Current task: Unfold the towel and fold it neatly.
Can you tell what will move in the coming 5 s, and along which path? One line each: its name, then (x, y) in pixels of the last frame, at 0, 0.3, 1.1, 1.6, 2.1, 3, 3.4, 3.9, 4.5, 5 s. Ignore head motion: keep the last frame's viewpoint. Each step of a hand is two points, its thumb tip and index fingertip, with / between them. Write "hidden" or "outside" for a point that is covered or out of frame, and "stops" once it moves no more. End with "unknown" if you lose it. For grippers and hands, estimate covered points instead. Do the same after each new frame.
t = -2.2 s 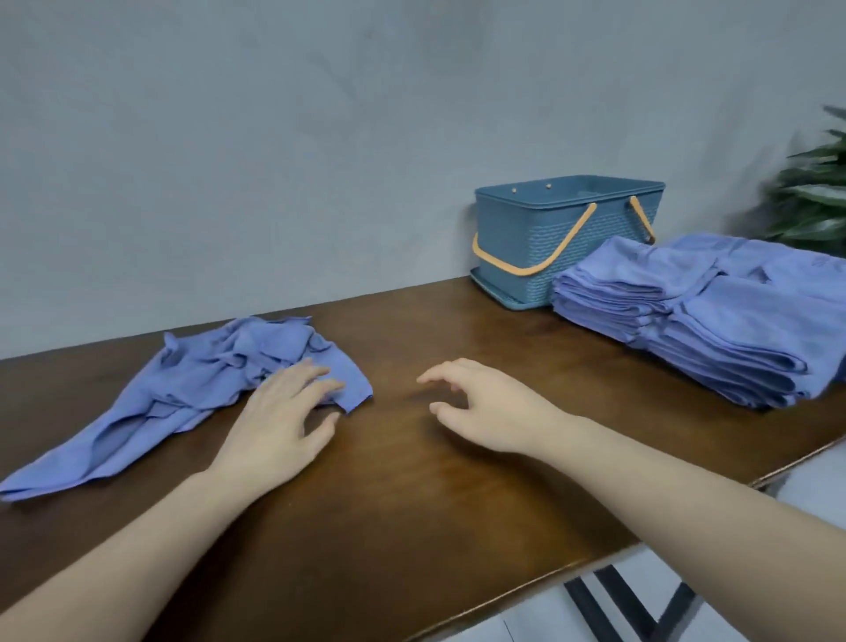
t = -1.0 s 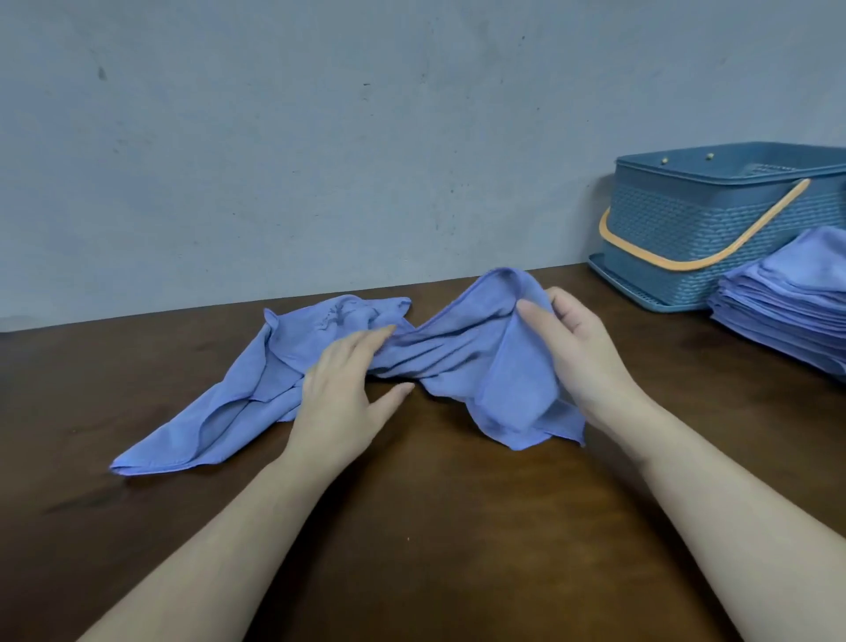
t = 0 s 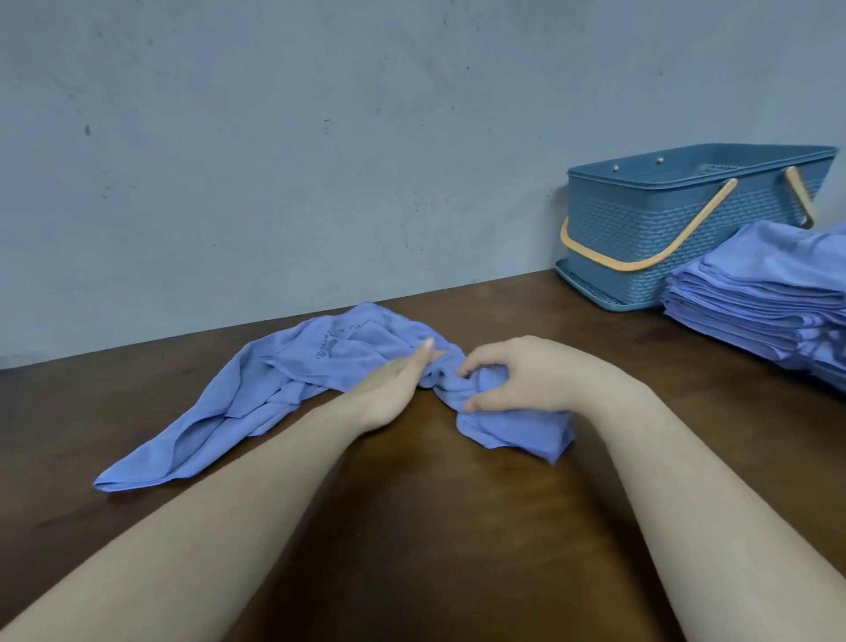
blue microfiber towel: (443, 371) (450, 394) (383, 437) (395, 424) (422, 434) (477, 381) (471, 385) (483, 427) (467, 449) (472, 443)
left hand: (439, 338)/(461, 366) (410, 294)/(435, 354) (352, 365)/(371, 389) (344, 374)/(295, 417) (388, 372)/(385, 355) (461, 352)/(476, 365) (474, 487)/(479, 457) (491, 541)/(482, 499) (435, 437)/(416, 442) (450, 485)/(460, 488)
right hand: (467, 406)/(456, 376) (447, 387)/(428, 358) (423, 401)/(406, 373) (470, 380)/(475, 382) (437, 386)/(426, 366) (526, 362)/(528, 362) (516, 493)/(505, 454) (550, 424)/(544, 437) (541, 551)/(533, 512) (659, 530)/(643, 510)

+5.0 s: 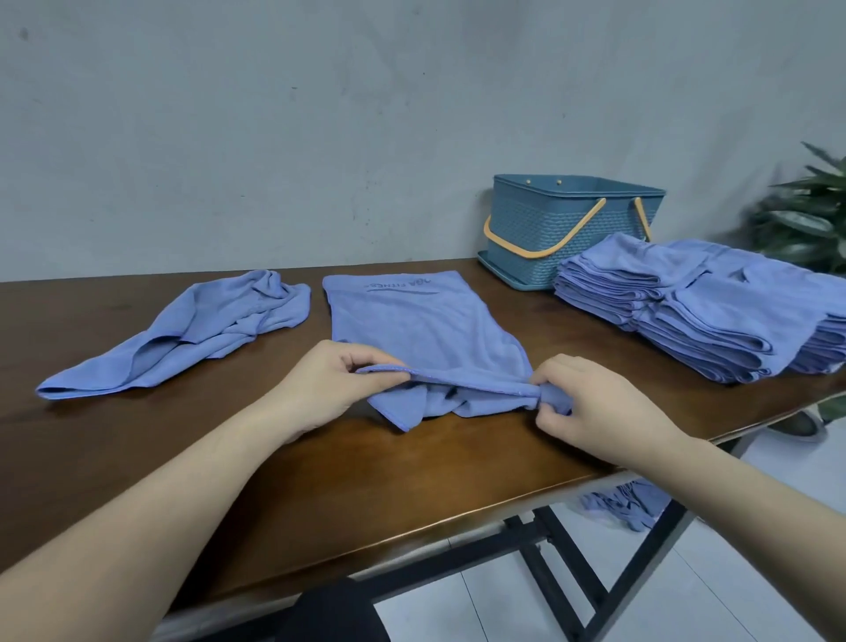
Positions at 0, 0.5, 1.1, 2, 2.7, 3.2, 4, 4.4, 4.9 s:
blue microfiber towel: (423, 344) (450, 355) (451, 389) (446, 343) (431, 368) (428, 357) (438, 337) stops
left hand: (405, 374)/(413, 375) (382, 305)/(393, 320) (344, 346)/(343, 370) (340, 249)/(354, 229) (353, 296)/(366, 289) (360, 283)/(352, 259) (359, 334)/(367, 318) (351, 397)/(370, 377) (344, 360)/(360, 341)
right hand: (541, 410)/(532, 397) (560, 350)/(556, 334) (573, 407)/(568, 349) (550, 271)/(530, 255) (492, 295)/(481, 281) (493, 294)/(488, 271) (518, 327)/(503, 306) (540, 398)/(526, 360) (548, 386)/(534, 351)

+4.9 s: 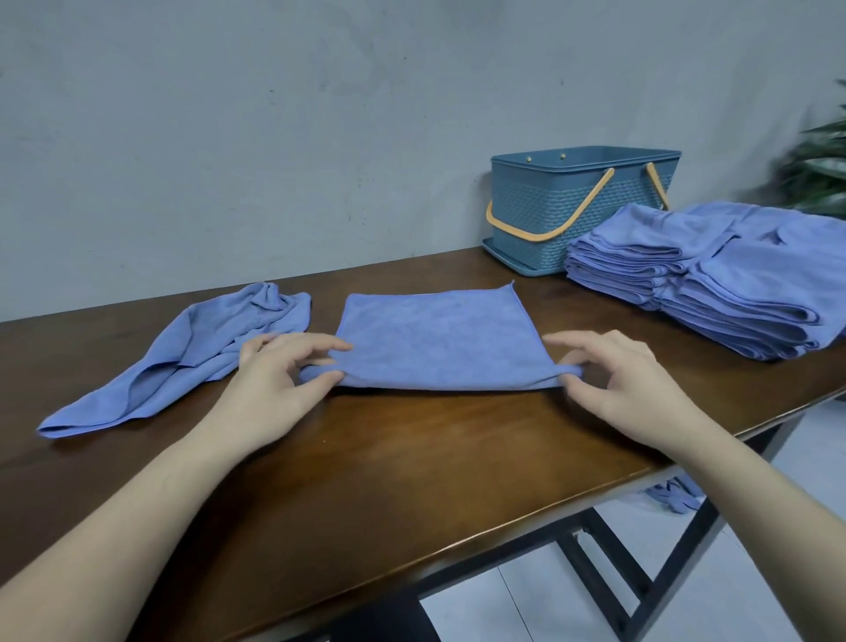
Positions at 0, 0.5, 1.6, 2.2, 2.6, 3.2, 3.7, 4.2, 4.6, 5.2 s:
blue microfiber towel: (436, 342) (441, 369) (470, 406) (465, 394) (470, 393) (480, 390) (472, 390) (463, 386) (442, 390) (386, 378)
left hand: (340, 374)/(353, 353) (327, 399)/(346, 414) (360, 394)/(364, 347) (362, 372)/(363, 321) (362, 367)/(374, 324) (391, 391)/(401, 385) (402, 423)/(419, 417) (401, 405)/(420, 404) (386, 354)/(397, 336) (357, 359)/(356, 320)
right hand: (563, 381)/(543, 346) (564, 396)/(546, 405) (601, 399)/(580, 371) (553, 341)/(528, 308) (564, 344)/(551, 335) (588, 361)/(575, 352) (601, 425)/(567, 402) (590, 361)/(561, 354) (496, 328)/(480, 326) (376, 406)/(350, 398)

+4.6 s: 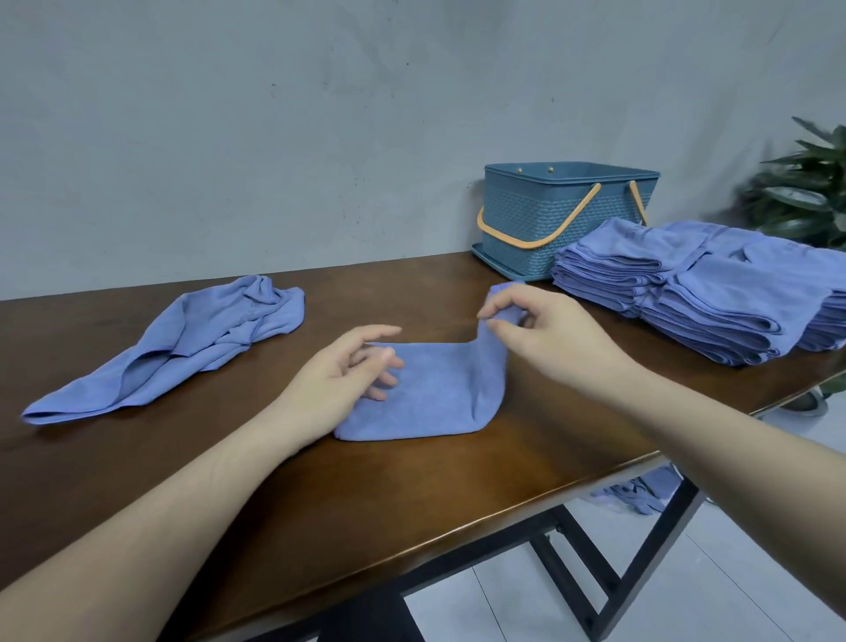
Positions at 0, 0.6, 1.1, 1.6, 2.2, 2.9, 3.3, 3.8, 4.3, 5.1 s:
blue microfiber towel: (443, 384) (385, 372) (399, 375) (406, 380) (412, 380) (486, 337) (575, 276) (699, 260) (753, 253) (772, 273)
left hand: (392, 347)/(402, 331) (360, 352)/(360, 314) (361, 368)/(377, 348) (364, 375)/(378, 375) (377, 380)/(385, 356) (432, 343)/(440, 326) (523, 272)/(523, 275) (644, 244)/(636, 231) (701, 242)/(718, 226) (709, 280)/(727, 256)
right hand: (496, 326)/(482, 324) (382, 397)/(354, 389) (465, 402)/(439, 391) (455, 418)/(443, 406) (429, 369)/(427, 326) (492, 334)/(480, 286) (587, 276)/(580, 227) (712, 255)/(690, 210) (788, 256)/(794, 216) (792, 294)/(767, 280)

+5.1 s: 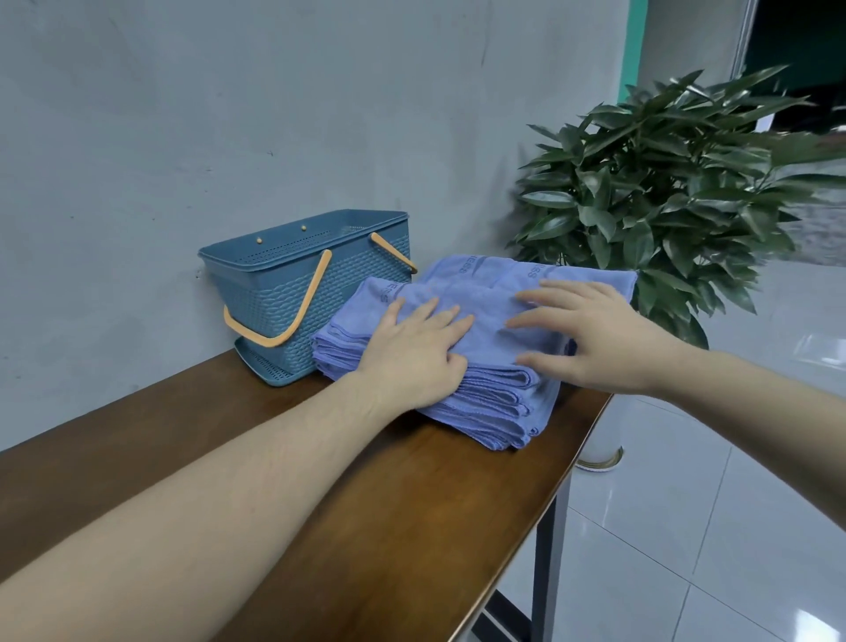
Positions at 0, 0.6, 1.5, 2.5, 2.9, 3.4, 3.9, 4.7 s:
blue microfiber towel: (500, 338) (467, 338) stops
blue microfiber towel: outside outside outside (111, 623) outside outside outside outside
left hand: (456, 347)/(470, 308) (383, 386)/(390, 375) outside outside outside outside outside outside
right hand: (523, 360)/(509, 332) (421, 419)/(411, 386) outside outside outside outside outside outside

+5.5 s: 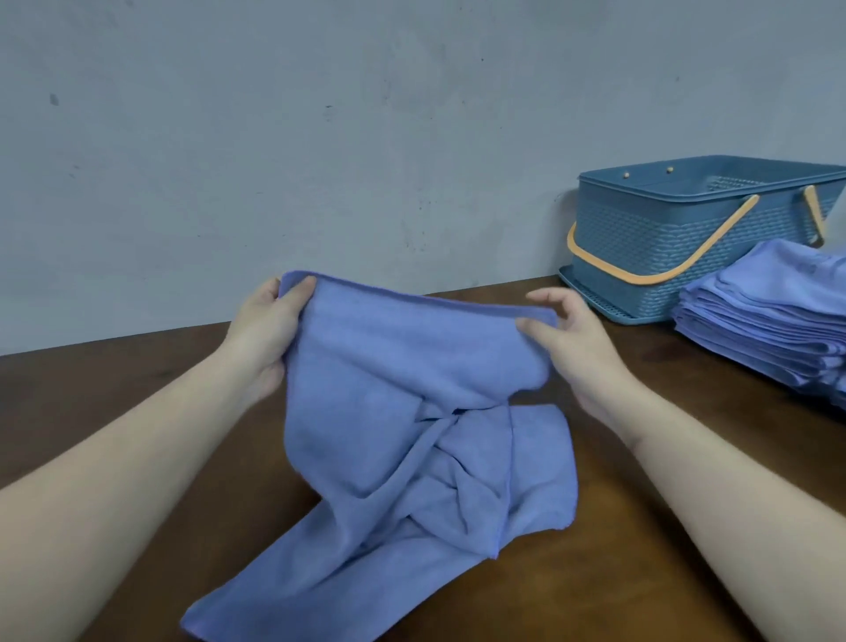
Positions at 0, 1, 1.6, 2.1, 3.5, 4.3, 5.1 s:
blue microfiber towel: (410, 450) (405, 459) (397, 466) (460, 490) outside outside (456, 500)
left hand: (316, 276)/(318, 284) (345, 364)/(351, 369) (385, 623)/(392, 573) (387, 467)/(369, 489) (314, 616)/outside outside/(321, 637) (284, 372)/(306, 376)
right hand: (520, 323)/(529, 298) (501, 350)/(500, 340) (560, 505)/(557, 497) (635, 436)/(630, 455) outside (661, 579)/(659, 637) (563, 338)/(553, 351)

